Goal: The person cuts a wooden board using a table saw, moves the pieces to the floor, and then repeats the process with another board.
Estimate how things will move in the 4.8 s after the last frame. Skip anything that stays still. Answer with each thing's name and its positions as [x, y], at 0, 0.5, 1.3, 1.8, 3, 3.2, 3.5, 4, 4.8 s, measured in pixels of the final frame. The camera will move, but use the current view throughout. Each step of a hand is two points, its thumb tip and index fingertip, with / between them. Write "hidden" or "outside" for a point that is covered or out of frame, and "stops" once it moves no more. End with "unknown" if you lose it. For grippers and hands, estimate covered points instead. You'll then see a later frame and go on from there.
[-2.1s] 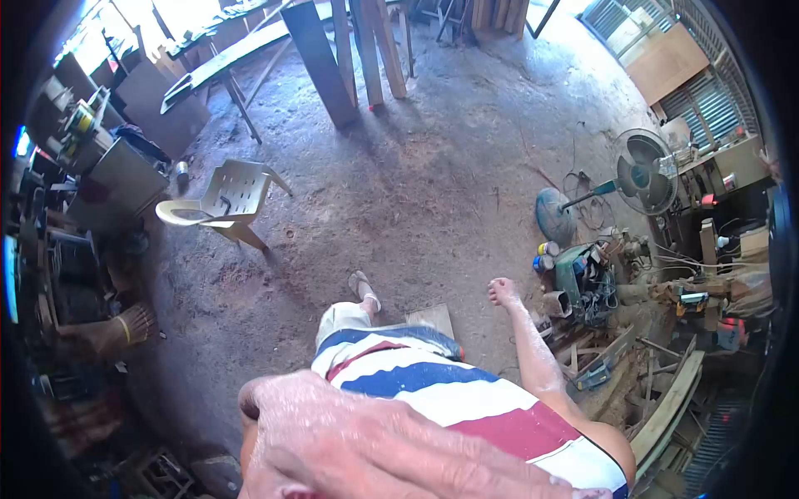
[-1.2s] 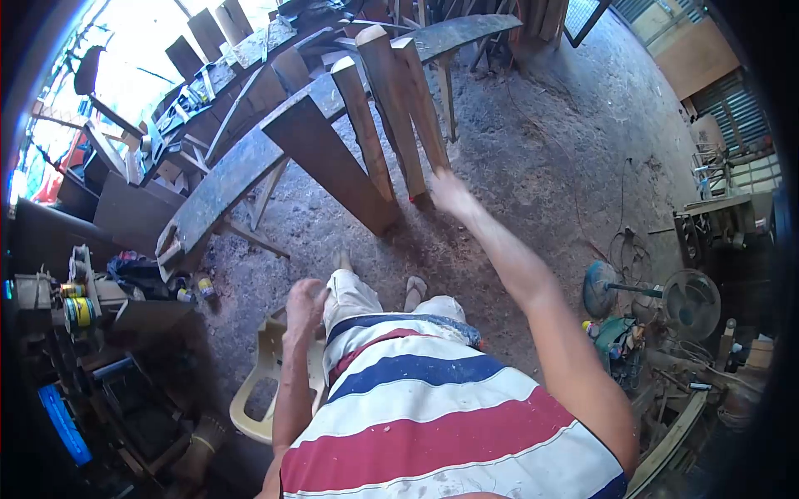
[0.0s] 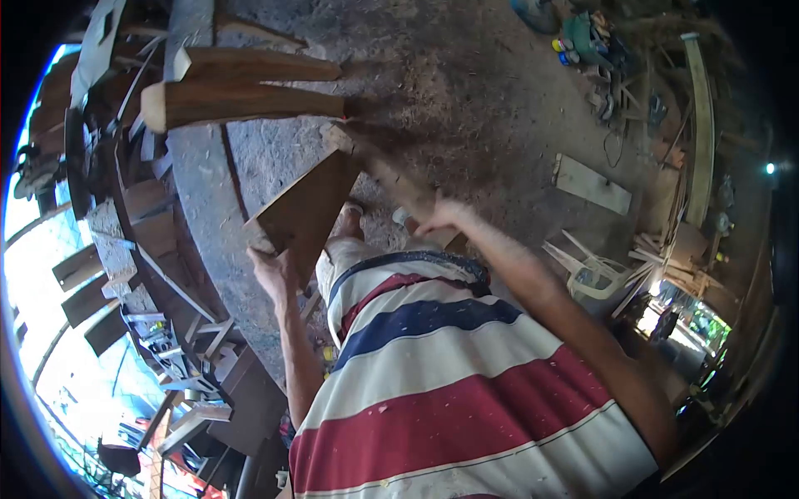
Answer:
pale rough-edged timber: [399, 185] [463, 215] [579, 271] [616, 266] [637, 290] [650, 291] [671, 285] [681, 257] [685, 226]
wide reddish-brown board: [306, 212] [321, 180] [513, 117] [632, 160] [665, 206] [670, 215] [669, 220] [674, 225] [691, 207]
left hand: [288, 242]/[261, 244] [320, 202]/[302, 197] [600, 156]/[607, 134] [675, 204]/[681, 192] [691, 233]/[692, 226] [695, 241]/[697, 236] [695, 243]/[697, 239] [700, 238]/[701, 233] [716, 223]/[717, 218]
right hand: [420, 233]/[442, 185] [508, 258]/[510, 240] [625, 292]/[609, 293] [653, 290]/[645, 287] [663, 297]/[657, 296] [674, 297]/[668, 297] [691, 291]/[686, 291] [698, 266]/[694, 265] [703, 234]/[699, 234]

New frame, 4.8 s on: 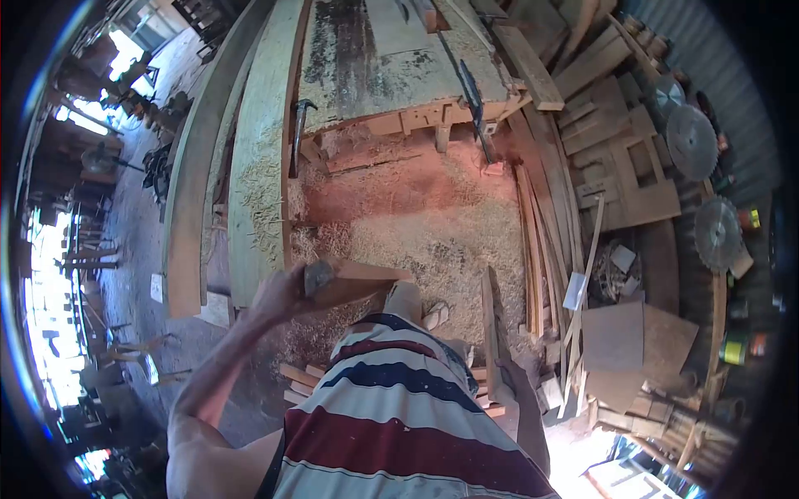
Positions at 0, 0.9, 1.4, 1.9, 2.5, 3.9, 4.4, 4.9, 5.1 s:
pale rough-edged timber: [492, 339] [505, 264] [513, 272] [538, 338] [541, 213] [436, 135] [432, 128] [412, 142] [407, 147]
wide reddish-brown board: [353, 281] [356, 160] [340, 146] stops
left hand: [313, 301]/[304, 274] [320, 129]/[322, 119] [409, 243]/[401, 219] [517, 327]/[536, 296] [550, 223]/[545, 204] [418, 144]/[450, 144] [417, 124]/[437, 106] [392, 161]/[420, 149] [401, 171]/[422, 155]
right hand: [498, 362]/[499, 362] [529, 287]/[522, 294] [539, 278]/[517, 274] [592, 363]/[554, 345] [558, 354]/[562, 353] [499, 242]/[520, 219] [468, 249]/[475, 179] [456, 263]/[450, 183] [449, 275]/[432, 209]

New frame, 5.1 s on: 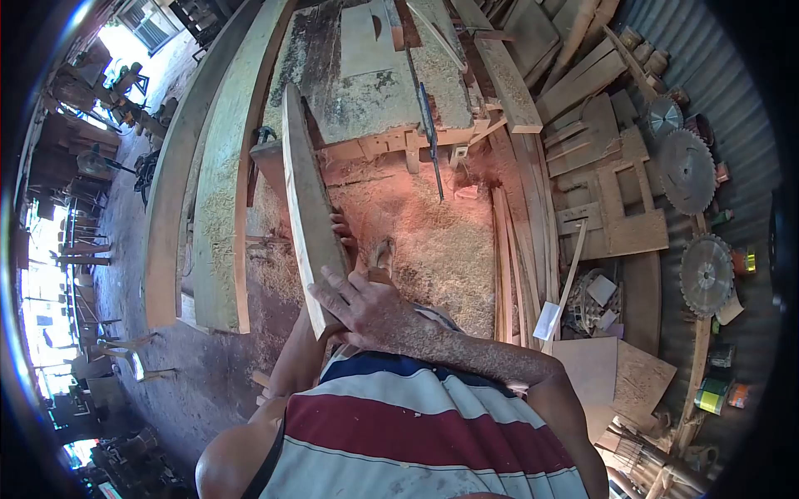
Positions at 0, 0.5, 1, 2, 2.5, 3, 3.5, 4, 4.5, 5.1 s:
pale rough-edged timber: [310, 210] [316, 208] [319, 209] [317, 208] [358, 188] [377, 169] [382, 143] [397, 127] [394, 100] [392, 86]
left hand: [315, 227]/[338, 209] [319, 227]/[341, 213] [336, 226]/[358, 210] [327, 228]/[350, 214] [367, 206]/[369, 209] [365, 159]/[384, 167] [373, 140]/[386, 148] [413, 125]/[395, 115] [411, 112]/[393, 103] [409, 101]/[391, 96]
right hand: [339, 342]/[315, 284] [350, 340]/[336, 276] [364, 338]/[350, 277] [361, 335]/[351, 274] [396, 296]/[417, 247] [440, 278]/[416, 270] [437, 264]/[435, 254] [414, 235]/[428, 222] [410, 206]/[423, 198] [409, 190]/[419, 183]

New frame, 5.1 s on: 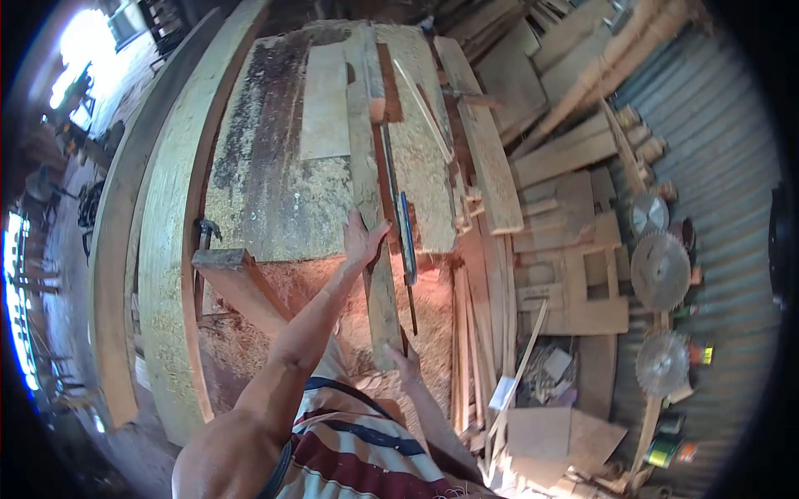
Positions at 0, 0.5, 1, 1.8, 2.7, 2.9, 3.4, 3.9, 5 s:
pale rough-edged timber: [368, 200] [364, 180] [363, 163] [359, 139] [359, 128] [356, 123] [351, 110] [349, 92] [347, 76]
left hand: [388, 225]/[364, 208] [383, 200]/[359, 187] [379, 177]/[358, 166] [379, 150]/[348, 142] [377, 127]/[349, 121] [380, 170]/[355, 154] [375, 161]/[354, 143] [375, 143]/[352, 133] [361, 138]/[352, 132]
right hand: [386, 347]/[394, 327] [384, 320]/[387, 309] [380, 293]/[382, 285] [363, 274]/[386, 244] [367, 238]/[374, 206] [366, 229]/[374, 201] [364, 205]/[370, 179] [358, 182]/[368, 158] [364, 145]/[362, 120]

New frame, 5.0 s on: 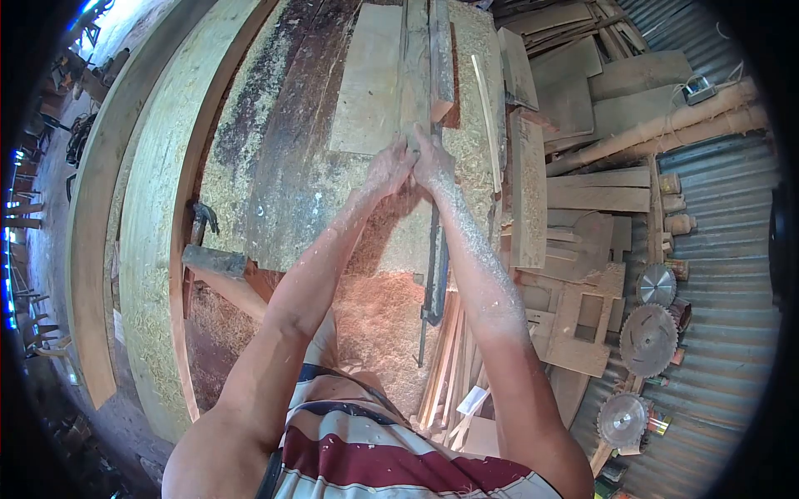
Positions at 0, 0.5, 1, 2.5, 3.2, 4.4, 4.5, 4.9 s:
pale rough-edged timber: [416, 62] [415, 46] [404, 32] [405, 18] [407, 13] outside stops
left hand: [417, 152]/[404, 135] [415, 131]/[405, 123] [419, 127]/[410, 119] [348, 195]/[331, 171] [347, 196]/[333, 171] [340, 202]/[330, 182] [325, 222]/[316, 204] [267, 351]/[256, 340]
right hand: [414, 155]/[419, 123] [418, 135]/[419, 106] [421, 123]/[420, 109] [422, 84]/[424, 73] [423, 73]/[430, 64] [449, 336]/[457, 319] [441, 375]/[451, 361] [434, 403]/[442, 388]

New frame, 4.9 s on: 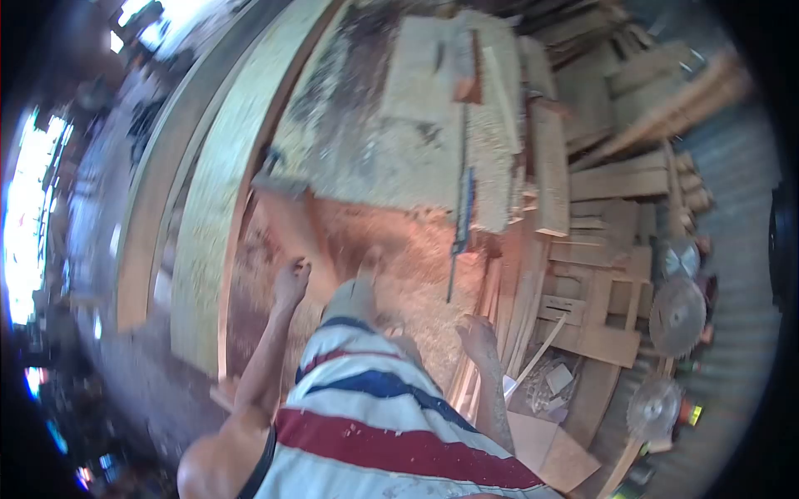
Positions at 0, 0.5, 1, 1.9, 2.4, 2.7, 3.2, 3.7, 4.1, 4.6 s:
pale rough-edged timber: outside outside outside [354, 23] [378, 100] [371, 237] [352, 408] [286, 433] [233, 424] [233, 424]
left hand: [310, 259]/[301, 254] [354, 53]/[344, 47] [343, 46]/[334, 51] [335, 78]/[309, 66] [390, 183]/[356, 175] [372, 354]/[337, 341] [370, 498]/outside [310, 479]/[318, 478] [260, 466]/[264, 467] [344, 465]/[350, 467]
right hand: [458, 330]/[467, 318] [462, 314]/[471, 302] [436, 384]/[441, 380] [455, 391]/[453, 398] [469, 292]/[463, 291] [395, 225]/[383, 229] [343, 423]/[342, 416] [261, 438]/[265, 441] [320, 401]/[321, 394] [280, 206]/[295, 187]

